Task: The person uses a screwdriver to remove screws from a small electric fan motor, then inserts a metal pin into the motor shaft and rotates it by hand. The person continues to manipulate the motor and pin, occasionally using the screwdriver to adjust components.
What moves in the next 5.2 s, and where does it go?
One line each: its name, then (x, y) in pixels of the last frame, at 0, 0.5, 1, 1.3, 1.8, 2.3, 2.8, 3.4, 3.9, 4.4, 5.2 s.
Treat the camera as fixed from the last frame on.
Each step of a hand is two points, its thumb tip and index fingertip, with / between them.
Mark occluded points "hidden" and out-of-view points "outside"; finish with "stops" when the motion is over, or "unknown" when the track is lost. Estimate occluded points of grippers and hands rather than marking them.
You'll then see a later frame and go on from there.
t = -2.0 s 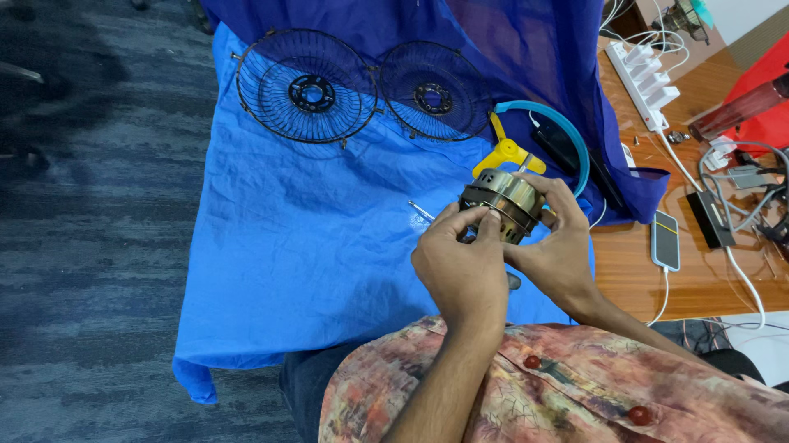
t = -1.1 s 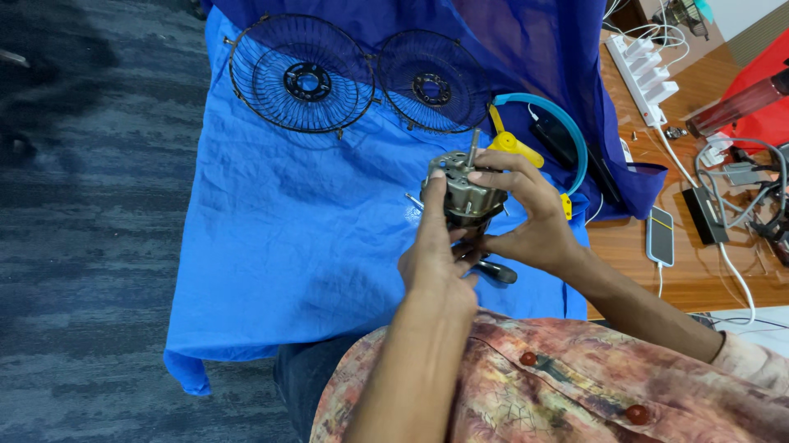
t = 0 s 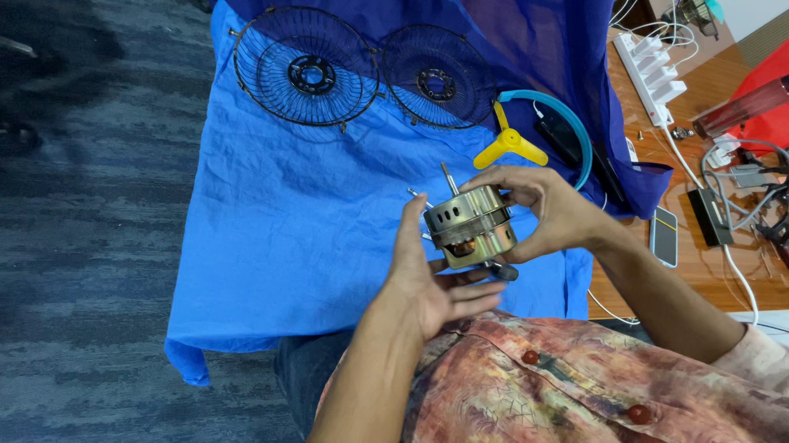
metal fan motor: (470, 226) (504, 222) (475, 171) (470, 179) (457, 199) (505, 234) (515, 241) (531, 225) (528, 224) (526, 217) (546, 222)
left hand: (414, 200)/(472, 251) (446, 194)/(519, 184) (459, 187)/(486, 143) (470, 195)/(479, 158) (473, 201)/(434, 190) (407, 238)/(396, 228) (421, 229)/(414, 227) (414, 237)/(417, 232) (386, 225)/(386, 213) (325, 237)/(316, 230) (516, 187)/(512, 183)
right hand: (505, 263)/(467, 192) (555, 251)/(477, 174) (537, 177)/(534, 137) (531, 180)/(520, 156) (494, 188)/(462, 186) (523, 227)/(493, 210) (538, 243)/(495, 218) (559, 228)/(513, 196) (554, 229)/(508, 194) (549, 219)/(508, 188) (569, 214)/(509, 178)

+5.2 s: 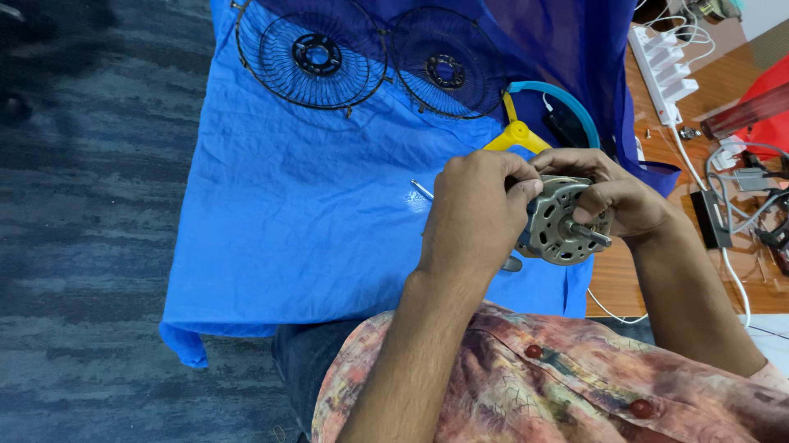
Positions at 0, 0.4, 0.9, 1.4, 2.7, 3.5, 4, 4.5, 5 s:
metal fan motor: (565, 221) (548, 227) (549, 230) (536, 214) (537, 216) (541, 216) (542, 219) (542, 218) (536, 215)
small metal nut: hidden hidden hidden hidden hidden (514, 200) (519, 186) (520, 183) (521, 180)
left hand: (540, 182)/(536, 178) (525, 194)/(517, 189) (527, 201)/(522, 195) (509, 188)/(503, 182) (504, 212)/(487, 208) (509, 204)/(506, 194) (519, 197)/(510, 190) (505, 188)/(494, 195) (503, 188)/(492, 190)
right hand: (590, 215)/(530, 175) (572, 220)/(515, 192) (582, 206)/(518, 193) (570, 190)/(500, 178) (559, 194)/(485, 192) (571, 189)/(494, 189) (584, 194)/(493, 186) (568, 202)/(482, 191) (568, 194)/(484, 181)

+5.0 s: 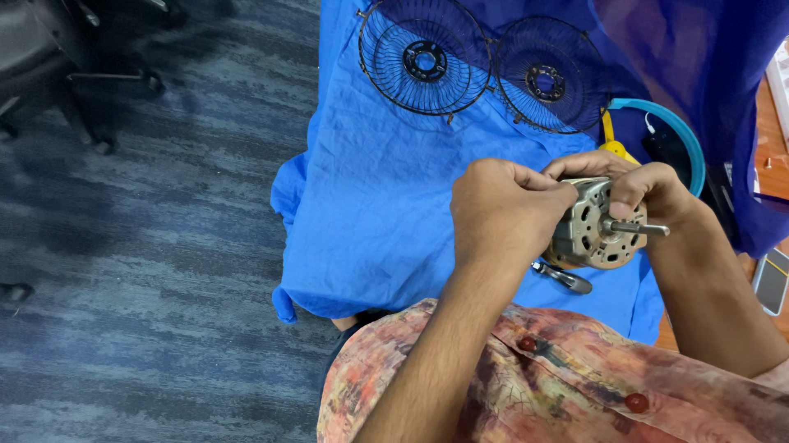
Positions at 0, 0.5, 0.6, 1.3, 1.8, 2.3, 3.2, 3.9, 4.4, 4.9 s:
metal fan motor: (598, 224) (604, 224) (604, 225) (606, 230) (602, 225) (600, 229) (597, 226) (621, 210) hidden hidden
small metal nut: (587, 184) (588, 181) (589, 182) (587, 189) (583, 187) (579, 185) (581, 188) (600, 167) (619, 170) (637, 173)
left hand: (567, 189)/(555, 191) (583, 189)/(573, 185) (584, 191)/(572, 187) (585, 194)/(574, 188) (575, 179)/(563, 180) (576, 192)/(568, 187) (576, 194)/(574, 183) (592, 173)/(588, 165) (622, 174)/(621, 164) (631, 179)/(625, 171)
right hand: (635, 206)/(546, 185) (649, 208)/(554, 190) (651, 209)/(554, 191) (652, 210)/(564, 193) (638, 201)/(569, 186) (634, 201)/(564, 189) (639, 200)/(563, 188) (665, 184)/(574, 173) unknown

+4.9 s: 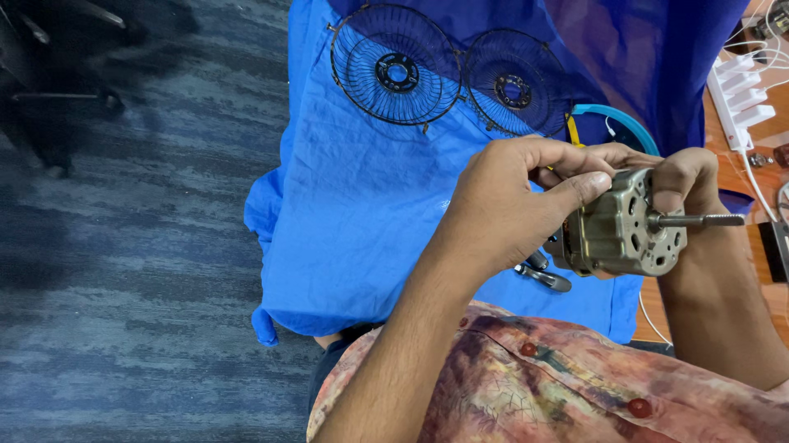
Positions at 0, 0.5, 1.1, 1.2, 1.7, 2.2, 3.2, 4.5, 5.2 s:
metal fan motor: hidden hidden hidden hidden (617, 211) (625, 209) (641, 204) (643, 203) (639, 208)
left hand: (606, 183)/(600, 174) (608, 181)/(603, 165) (607, 177)/(599, 163) (605, 174)/(599, 159) (606, 173)/(593, 159) (612, 169)/(597, 161) (622, 152)/(614, 142) (628, 148)/(621, 135) (630, 157)/(626, 148)

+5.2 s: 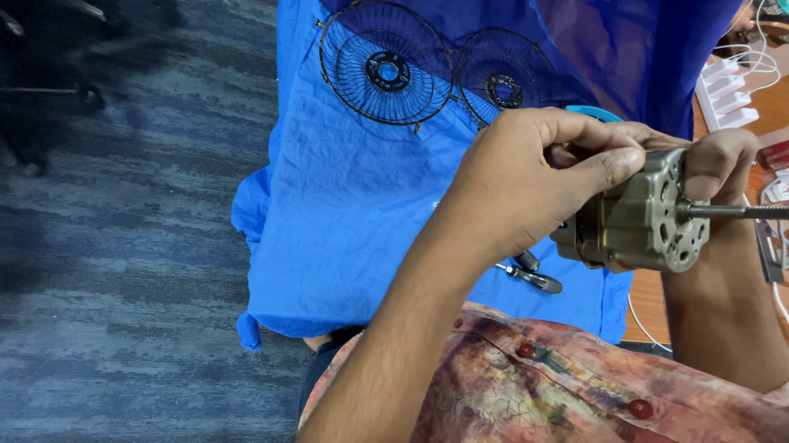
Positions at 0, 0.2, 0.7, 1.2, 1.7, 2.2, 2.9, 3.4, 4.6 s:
metal fan motor: (639, 212) (629, 216) (649, 205) (651, 206) (645, 199) (641, 199) (620, 195) (587, 195) (561, 197)
small metal nut: hidden hidden (641, 159) (631, 157) (619, 154) (617, 152) hidden hidden hidden
left hand: (637, 161)/(631, 151) (635, 169)/(628, 153) (645, 136)/(646, 123) (654, 129)/(626, 124) (701, 183)/(599, 117) (694, 288)/(590, 118) (614, 272)/(569, 101) (595, 253)/(546, 132) (569, 250)/(522, 153)
right hand: (722, 171)/(627, 158) (714, 172)/(624, 160) (717, 168)/(627, 158) (702, 168)/(620, 159) (693, 165)/(615, 158) (680, 165)/(604, 160) (658, 165)/(586, 155) (618, 162)/(563, 160) (579, 168)/(546, 168)

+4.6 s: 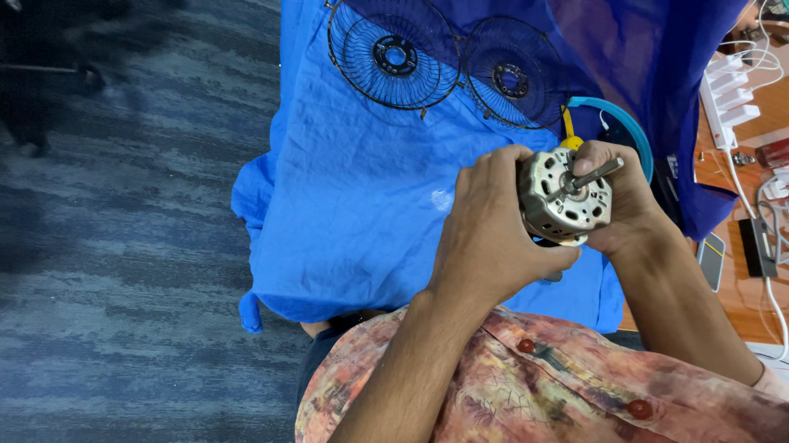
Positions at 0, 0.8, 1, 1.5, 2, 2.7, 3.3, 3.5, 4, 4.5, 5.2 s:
metal fan motor: (566, 196) (556, 196) (557, 203) (556, 203) (557, 202) (551, 202) (537, 196) (535, 201) (531, 197) (528, 197) (518, 200)
left hand: (572, 249)/(529, 150) (567, 248)/(520, 153) (564, 254)/(517, 143) (569, 252)/(517, 149) (566, 256)/(532, 155) (560, 254)/(512, 148) (553, 230)/(521, 141) (552, 246)/(538, 148) (531, 243)/(519, 169) (509, 242)/(509, 168) (512, 250)/(470, 159)
right hand: (584, 167)/(550, 166) (574, 167)/(548, 168) (574, 176)/(534, 173) (577, 180)/(532, 167) (576, 175)/(540, 172) (572, 181)/(523, 162) (538, 194)/(529, 155) (531, 200)/(528, 162) (514, 200)/(521, 164) (504, 208)/(515, 166) (499, 214)/(506, 172)

